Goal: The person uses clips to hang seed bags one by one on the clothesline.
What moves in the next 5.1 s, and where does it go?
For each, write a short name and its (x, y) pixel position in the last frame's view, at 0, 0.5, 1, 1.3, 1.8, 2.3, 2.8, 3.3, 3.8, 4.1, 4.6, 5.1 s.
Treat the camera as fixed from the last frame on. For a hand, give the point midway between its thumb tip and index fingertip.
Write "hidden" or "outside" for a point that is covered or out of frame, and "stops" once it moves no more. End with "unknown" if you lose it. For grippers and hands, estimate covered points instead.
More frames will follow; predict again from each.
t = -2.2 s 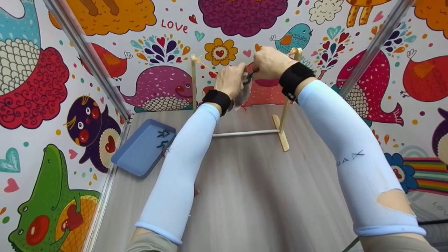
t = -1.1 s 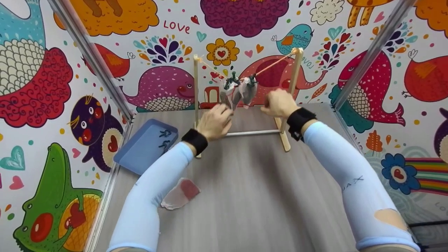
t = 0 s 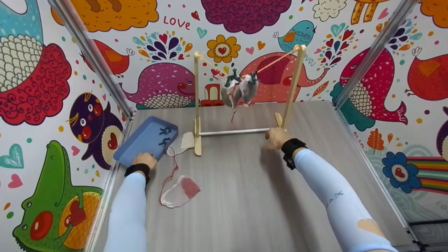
mesh bag of red seeds: (181, 191) (181, 191) (181, 191) (181, 191) (181, 191) (181, 191) (181, 191) (181, 191) (181, 191) (184, 200) (191, 186) (199, 159)
dark green clip: (165, 142) (167, 141) hidden hidden hidden (181, 135) (232, 145) (235, 145) (254, 145) (255, 147) (253, 148) (251, 149)
left hand: (153, 159) (169, 146) (159, 151) (149, 162) (149, 159) (182, 137) (227, 142) (227, 146) (197, 171) (186, 186) (187, 174) (193, 152)
right hand: (265, 146) (263, 149) (268, 151) (266, 152) (266, 152) (255, 147) (233, 150) (238, 150) (260, 151) (262, 153) (260, 154) (258, 154)

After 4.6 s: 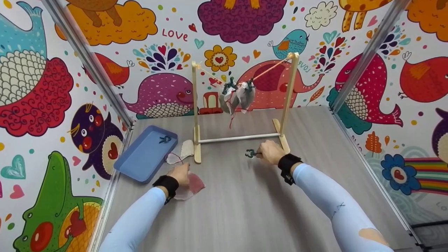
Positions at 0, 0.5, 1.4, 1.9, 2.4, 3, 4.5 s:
mesh bag of red seeds: (189, 187) (191, 161) (209, 98) (209, 95) (210, 98) (211, 99) (212, 94)
dark green clip: (251, 153) (249, 155) (238, 150) (230, 115) (222, 75) (221, 83) (219, 84)
left hand: (187, 182) (193, 159) (209, 83) (209, 78) (210, 79) (211, 81) (163, 168)
right hand: (259, 160) (258, 160) (246, 154) (236, 109) (231, 82) (228, 91) (260, 149)

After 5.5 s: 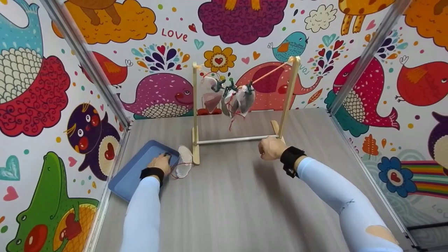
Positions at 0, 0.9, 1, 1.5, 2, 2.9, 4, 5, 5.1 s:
mesh bag of pale seeds: (183, 161) (183, 161) (183, 161) (183, 161) (183, 161) (183, 161) hidden (257, 96) (260, 92)
dark green clip: (167, 155) (166, 166) (164, 166) (186, 159) (209, 151) (242, 150) (248, 153) (251, 157) (251, 156)
left hand: (169, 165) (164, 173) (163, 174) (165, 157) (207, 147) (203, 152) (188, 156) (256, 85) (257, 82)
right hand: (263, 158) (258, 160) (258, 160) (256, 157) (242, 155) (249, 154) (255, 158) (259, 161) (260, 160)

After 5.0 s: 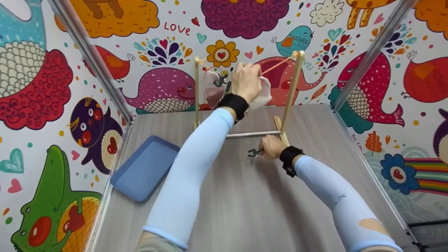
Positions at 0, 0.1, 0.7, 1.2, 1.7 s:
dark green clip: (253, 153) (253, 152) (266, 120) (271, 74) (267, 77)
right hand: (262, 157) (262, 156) (275, 119) (283, 72) (275, 70)

